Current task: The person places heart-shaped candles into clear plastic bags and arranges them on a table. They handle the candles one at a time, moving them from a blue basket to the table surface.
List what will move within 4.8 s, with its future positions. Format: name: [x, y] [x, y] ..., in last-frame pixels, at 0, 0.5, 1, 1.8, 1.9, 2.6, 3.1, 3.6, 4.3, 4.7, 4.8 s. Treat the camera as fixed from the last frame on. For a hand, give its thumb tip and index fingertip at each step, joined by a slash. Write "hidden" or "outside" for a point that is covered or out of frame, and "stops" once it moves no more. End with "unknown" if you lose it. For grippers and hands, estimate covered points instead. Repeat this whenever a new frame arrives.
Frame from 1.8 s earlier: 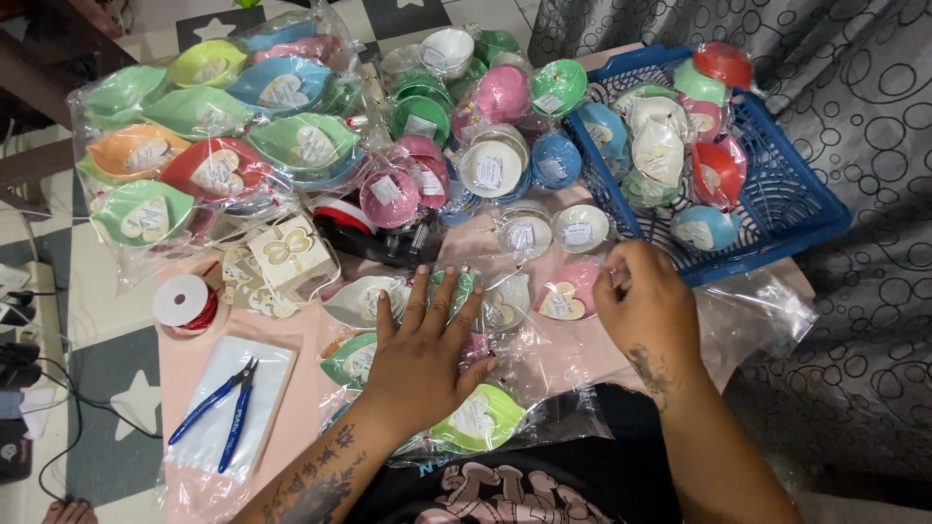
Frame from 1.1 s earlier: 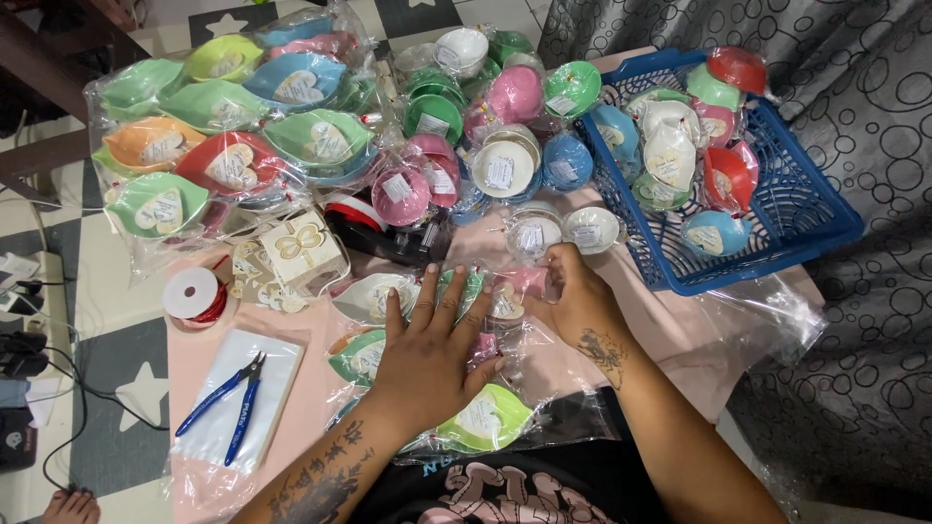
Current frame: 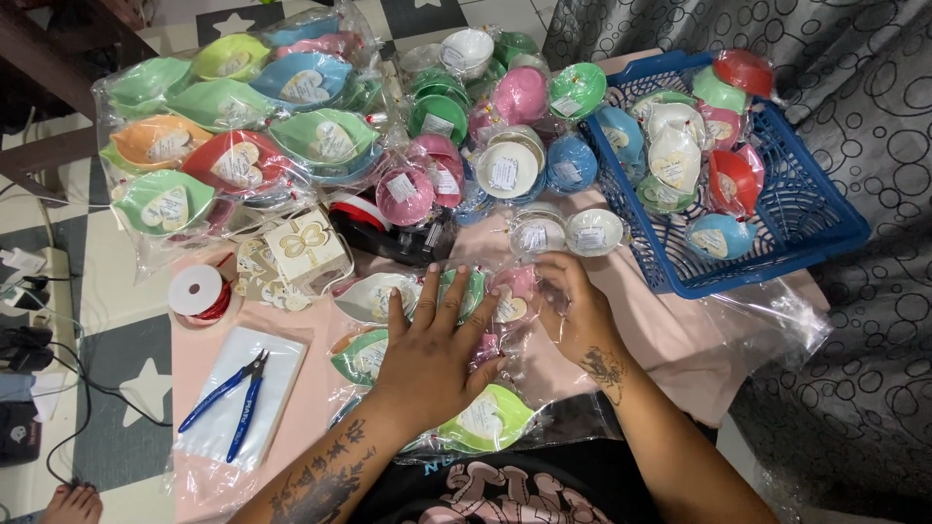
blue leaf-shaped candle dish in clear wrap: [721, 237] [721, 237] [721, 237] [721, 237] [721, 237] [721, 237] [721, 237] [704, 238] [648, 262] [624, 284] [626, 286]
red leaf-shaped candle dish in clear wrap: [734, 180] [734, 180] [734, 180] [734, 180] [734, 180] [734, 180] [734, 180] [727, 178] [723, 238] stops
left hand: [503, 360]/[494, 296] [502, 363]/[496, 297] [504, 364]/[501, 296] [512, 354]/[511, 285] [513, 353]/[509, 285] [512, 350]/[509, 288] [510, 352]/[512, 286] [510, 351]/[510, 286] [484, 360]/[483, 284] [486, 360]/[481, 291] [486, 359]/[481, 291]
right hand: [534, 294]/[542, 258] [573, 242]/[544, 253] [551, 252]/[551, 256] [553, 265]/[542, 268] [553, 265]/[543, 267] [557, 264]/[544, 264] [734, 201]/[755, 198] [712, 232]/[735, 200] [640, 287]/[670, 209] [624, 275]/[637, 259] [614, 291]/[663, 261]

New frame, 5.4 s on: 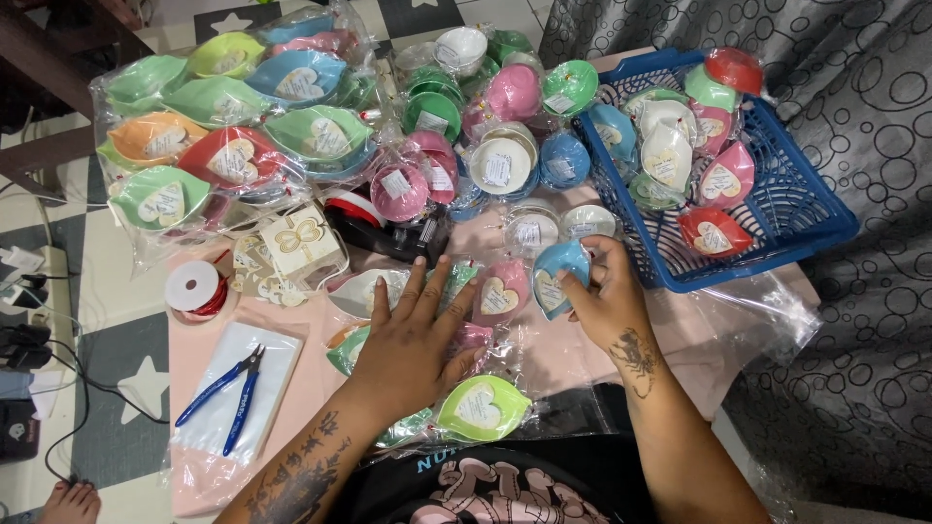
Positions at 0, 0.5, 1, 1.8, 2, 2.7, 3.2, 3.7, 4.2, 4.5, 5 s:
blue leaf-shaped candle dish in clear wrap: [561, 278] [548, 288] [508, 284] [504, 289] stops
red leaf-shaped candle dish in clear wrap: [715, 233] [715, 233] [715, 233] [715, 233] [715, 233] [715, 233] [715, 233] [700, 224] [725, 218] [617, 289] [553, 310]
left hand: [481, 349]/[477, 283] [480, 350]/[475, 284] [482, 351]/[475, 286] [493, 342]/[488, 287] [490, 344]/[493, 282] [506, 343]/[510, 281] [507, 344]/[512, 279] [507, 343]/[515, 278] [506, 344]/[511, 279] [498, 351]/[496, 282] [483, 366]/[479, 302]
right hand: [567, 274]/[585, 244] [565, 280]/[571, 254] [542, 287]/[553, 242] [561, 256]/[546, 247] [547, 277]/[583, 250] [547, 265]/[544, 267] [558, 258]/[547, 259] [687, 245]/[700, 198] [732, 202]/[767, 191] [623, 281]/[647, 263] [564, 305]/[573, 273]

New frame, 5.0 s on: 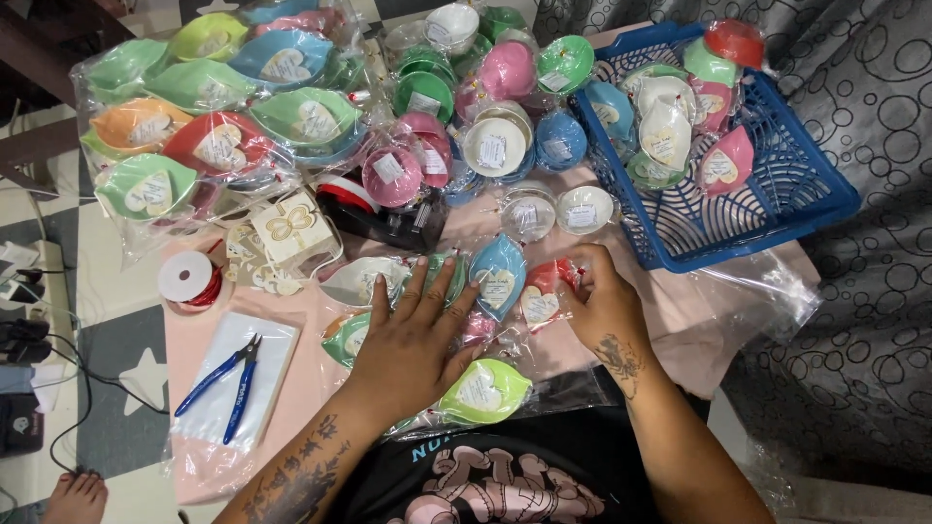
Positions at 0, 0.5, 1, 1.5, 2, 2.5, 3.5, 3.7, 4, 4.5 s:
red leaf-shaped candle dish in clear wrap: [549, 293] [529, 314] [521, 320] [545, 308] [545, 308] [545, 308] hidden hidden hidden hidden
white leaf-shaped candle dish in clear wrap: [666, 135] [666, 135] [666, 135] [666, 135] [659, 139] [703, 120] [546, 301] [542, 304] [542, 315] [534, 320]
left hand: [479, 349]/[473, 285] [479, 348]/[475, 283] [501, 356]/[510, 297] stops
right hand: [560, 287]/[569, 255] [552, 293]/[554, 285] [544, 313]/[536, 275] [692, 151]/[689, 135] [660, 156]/[660, 86] [741, 109]/[761, 108] [559, 280]/[556, 268] [552, 311]/[546, 257] [578, 323]/[541, 277] [571, 321]/[529, 287]

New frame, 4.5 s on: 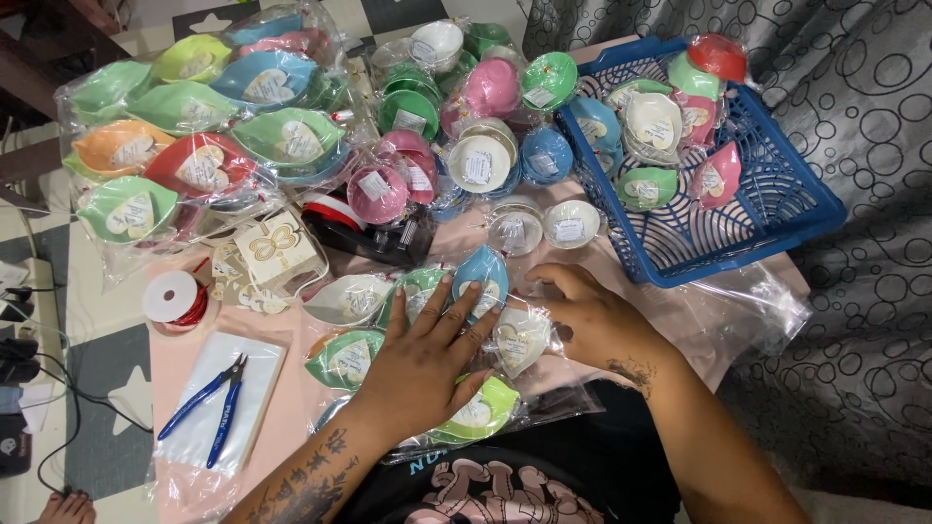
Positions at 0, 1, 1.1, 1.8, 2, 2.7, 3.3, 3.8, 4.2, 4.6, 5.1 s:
white leaf-shaped candle dish in clear wrap: [521, 336] [523, 333] [525, 335] [521, 324] [515, 324] [516, 326] [517, 321] [500, 319] stops
right hand: [559, 337]/[515, 303] [541, 350]/[524, 296] [526, 376]/[514, 293] [519, 368]/[524, 289] [520, 354]/[511, 293] [552, 342]/[526, 297] [556, 355]/[532, 289] [534, 316]/[519, 286] [532, 319]/[512, 287] [530, 335]/[529, 288] [535, 340]/[512, 293]

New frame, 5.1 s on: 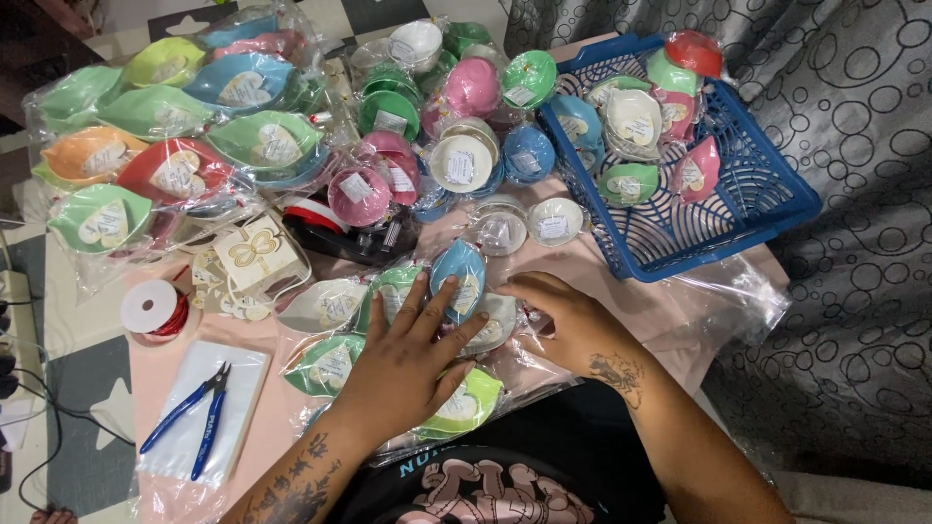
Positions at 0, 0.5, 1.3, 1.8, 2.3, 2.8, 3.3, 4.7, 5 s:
green leaf-shaped candle dish in clear wrap: [629, 185] [627, 183] [592, 229] [539, 269] [536, 268] [533, 274] [504, 309] [487, 320] [487, 320]
right hand: [521, 338]/[497, 292] [627, 189]/[625, 166] [623, 243]/[632, 221] [571, 260]/[565, 246] [562, 253]/[547, 236] [556, 253]/[545, 238] [522, 280]/[506, 270] [509, 263]/[491, 248] [472, 256]/[462, 239]

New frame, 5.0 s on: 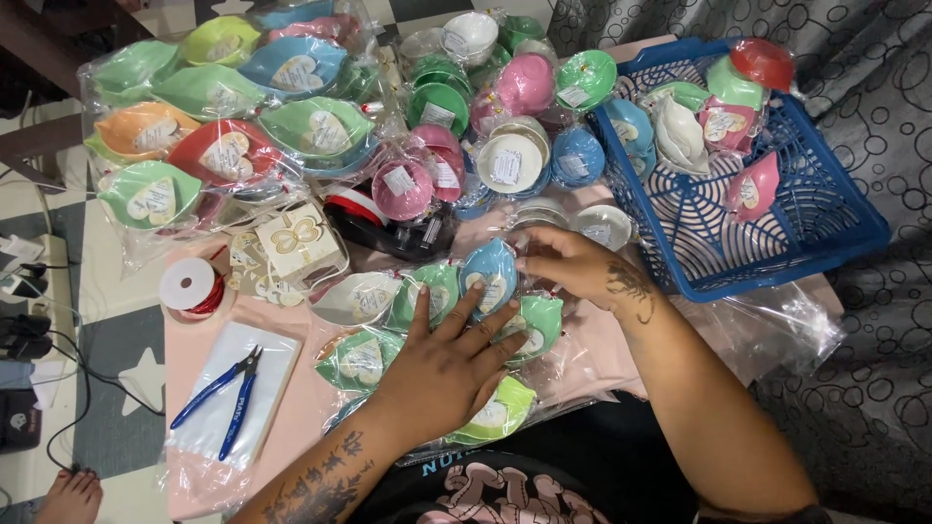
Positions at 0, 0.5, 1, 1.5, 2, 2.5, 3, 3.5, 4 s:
right hand: [515, 261]/[504, 242] [513, 269]/[497, 235] [512, 265]/[497, 244] [513, 261]/[496, 247] [504, 278]/[501, 255] [508, 260]/[518, 246] [531, 272]/[532, 235] [549, 326]/[546, 299] [552, 308]/[544, 276]

